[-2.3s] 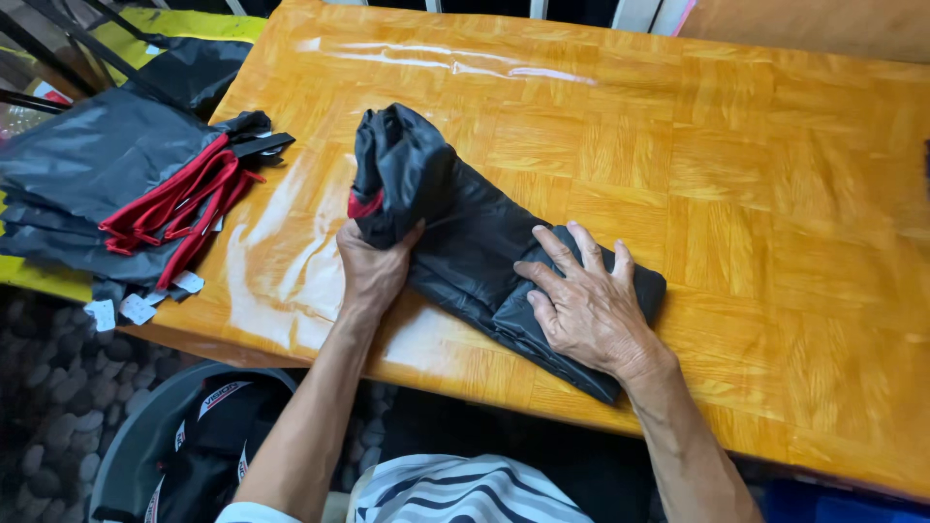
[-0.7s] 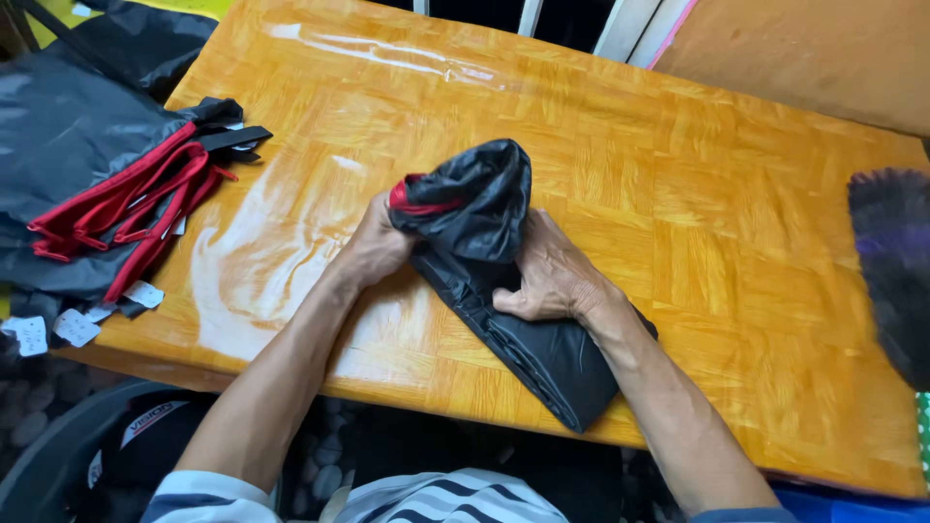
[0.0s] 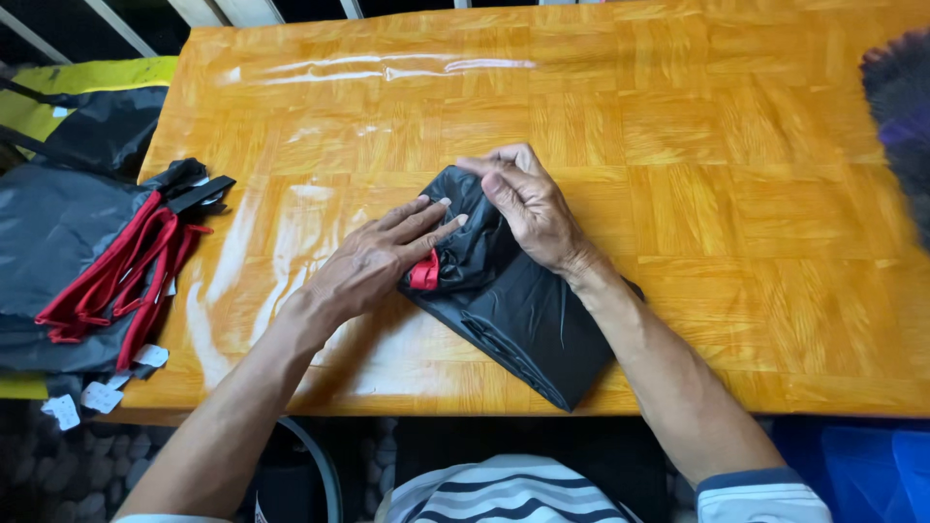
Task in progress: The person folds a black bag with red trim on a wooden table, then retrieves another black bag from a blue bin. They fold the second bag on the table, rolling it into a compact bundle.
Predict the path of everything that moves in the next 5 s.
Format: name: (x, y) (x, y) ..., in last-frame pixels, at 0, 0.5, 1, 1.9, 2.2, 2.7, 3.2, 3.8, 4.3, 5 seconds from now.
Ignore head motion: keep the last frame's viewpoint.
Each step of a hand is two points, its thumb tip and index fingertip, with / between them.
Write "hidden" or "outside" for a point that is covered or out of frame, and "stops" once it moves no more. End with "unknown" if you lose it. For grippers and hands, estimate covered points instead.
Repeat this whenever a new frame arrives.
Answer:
black bag with red trim: (511, 286) (502, 288) (498, 289) (488, 291) (488, 289) (485, 292) (464, 281) (459, 254) (479, 282) (482, 215)
left hand: (417, 260)/(454, 225) (438, 252)/(455, 213) (520, 298)/(473, 226) (502, 292)/(504, 238) (505, 296)/(504, 240) (498, 295)/(512, 247) (469, 284)/(491, 260) (403, 240)/(371, 190) (462, 302)/(429, 248) (484, 264)/(466, 184)
right hand: (487, 179)/(467, 163) (480, 224)/(476, 213) (491, 227)/(512, 216) (519, 354)/(505, 297) (559, 445)/(512, 327) (575, 377)/(499, 316) (506, 314)/(504, 260) (418, 221)/(469, 184) (447, 226)/(484, 167) (416, 258)/(445, 191)

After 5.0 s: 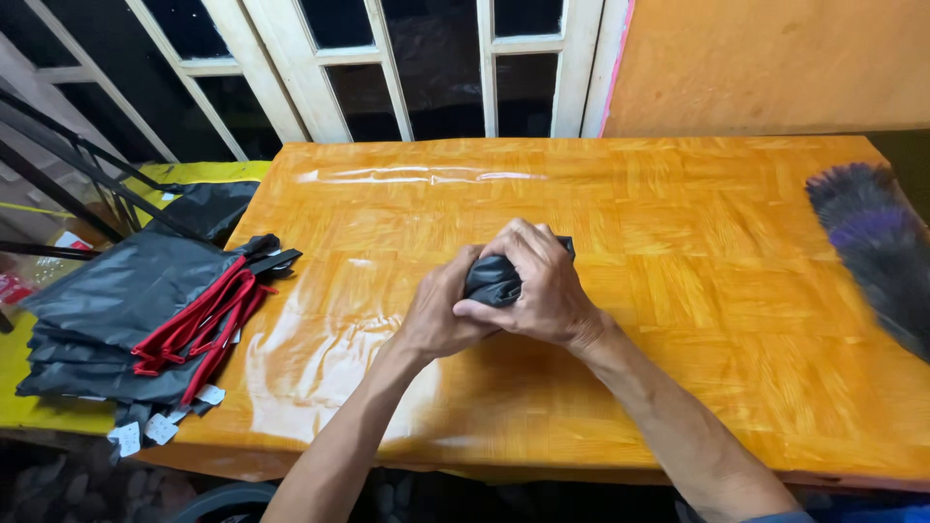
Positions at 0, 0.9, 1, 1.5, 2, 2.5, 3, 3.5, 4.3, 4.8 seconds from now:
black bag with red trim: (506, 279) (495, 253) (494, 252) (493, 240) (483, 263) (479, 258) (461, 244) (429, 236) (439, 218) (444, 220)
left hand: (504, 322)/(493, 258) (501, 285)/(472, 248) (499, 285)/(473, 252) (497, 287)/(482, 277) (494, 274)/(475, 265) (493, 262)/(469, 250) (449, 221)/(448, 237) (403, 222)/(418, 235) (416, 218)/(412, 235) (429, 219)/(418, 226)
right hand: (455, 306)/(481, 257) (446, 285)/(461, 269) (440, 284)/(456, 273) (399, 247)/(426, 243) (443, 283)/(476, 237) (470, 277)/(498, 229) (477, 203)/(514, 177) (446, 264)/(461, 241) (450, 243)/(459, 245) (449, 228)/(475, 239)

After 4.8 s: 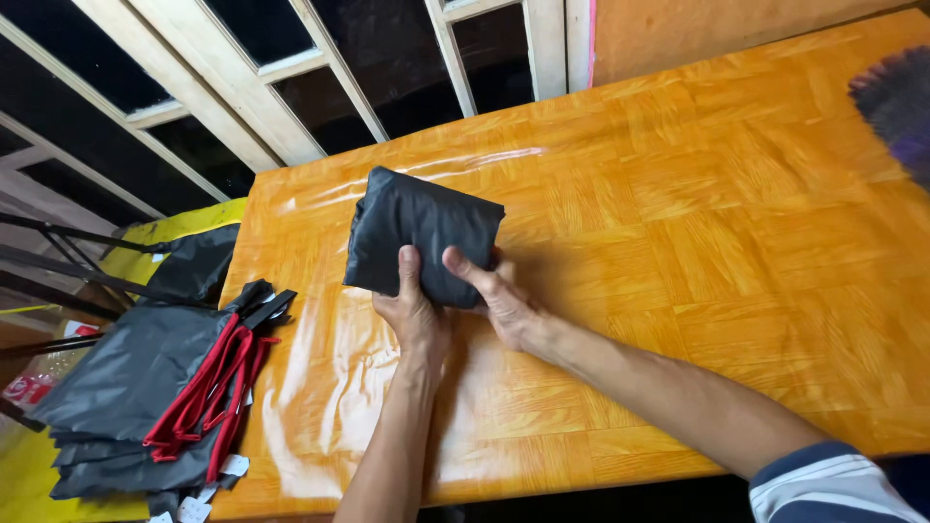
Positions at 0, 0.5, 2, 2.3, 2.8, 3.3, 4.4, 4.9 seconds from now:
black bag with red trim: (424, 237) (428, 243) (478, 231) (441, 233) (450, 230) (449, 231) (465, 251) (465, 250)
left hand: (407, 241)/(399, 249) (357, 259)/(384, 241) (427, 234)/(436, 220) (416, 245)/(406, 219) (431, 229)/(414, 224) (446, 233)/(416, 223) (431, 214)/(428, 227) (428, 211)/(431, 228)
right hand: (427, 251)/(466, 245) (440, 254)/(459, 244) (478, 235)/(519, 175) (457, 272)/(482, 188) (456, 256)/(497, 206) (441, 272)/(457, 197) (479, 219)/(492, 225) (478, 219)/(491, 229)

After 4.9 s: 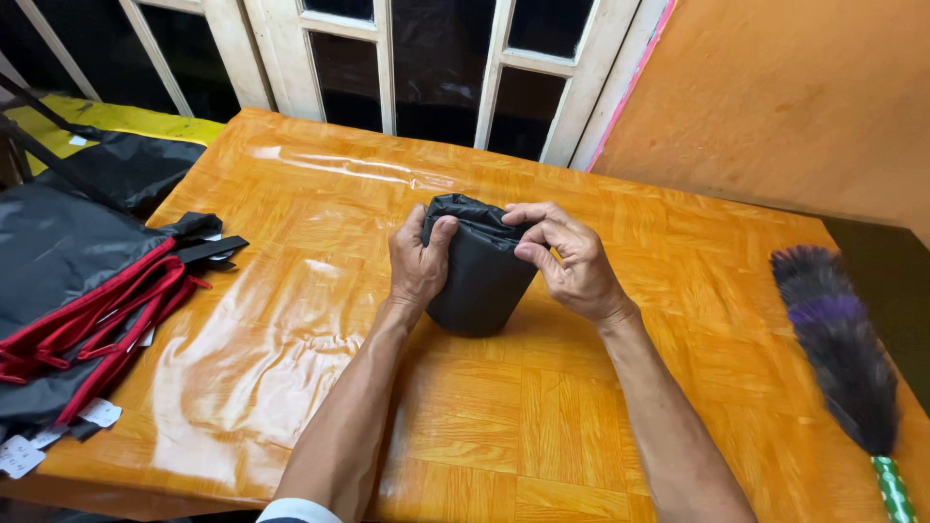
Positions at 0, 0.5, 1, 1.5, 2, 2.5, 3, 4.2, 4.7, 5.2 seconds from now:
black bag with red trim: (477, 266) (479, 268) (479, 270) (483, 272) (477, 272) (475, 272) (475, 272) (486, 321) (482, 331) (486, 318)
left hand: (450, 216)/(440, 233) (446, 212)/(442, 236) (446, 213)/(443, 239) (454, 216)/(446, 240) (459, 221)/(449, 241) (461, 223)/(450, 240) (461, 223)/(450, 240) (475, 221)/(479, 264) (498, 265)/(493, 241) (490, 266)/(494, 265)
right hand: (512, 242)/(517, 255) (513, 241)/(520, 253) (493, 254)/(511, 246) (515, 229)/(525, 250) (466, 264)/(499, 217) (479, 227)/(506, 237) (458, 246)/(506, 231) (478, 229)/(503, 275) (498, 246)/(510, 247) (462, 305)/(480, 268)

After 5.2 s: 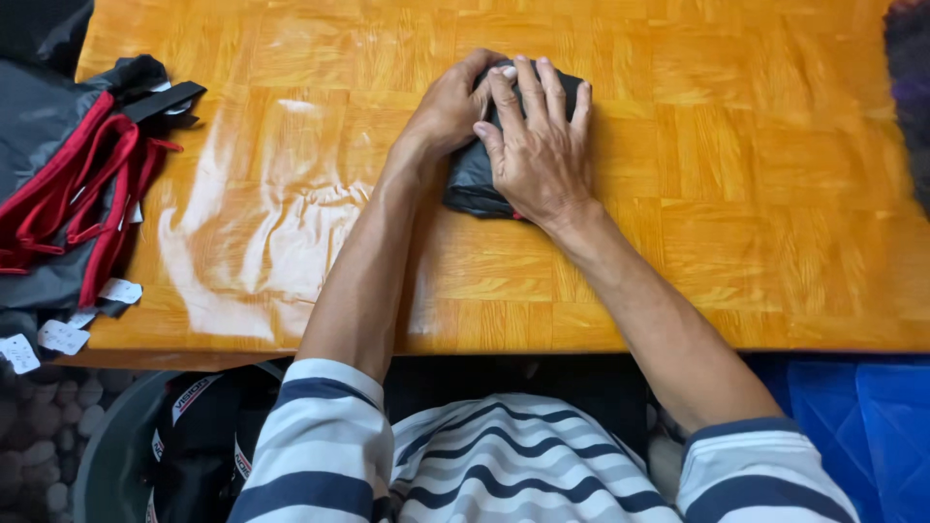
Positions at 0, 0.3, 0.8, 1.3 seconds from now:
black bag with red trim: (509, 145) (512, 143) (472, 58) (473, 49)
left hand: (508, 75)/(512, 74) (495, 69)/(488, 72) (407, 34)/(428, 49) (388, 61)/(399, 58)
right hand: (477, 132)/(495, 78) (471, 149)/(487, 88) (521, 135)/(548, 131) (522, 138)/(527, 144)

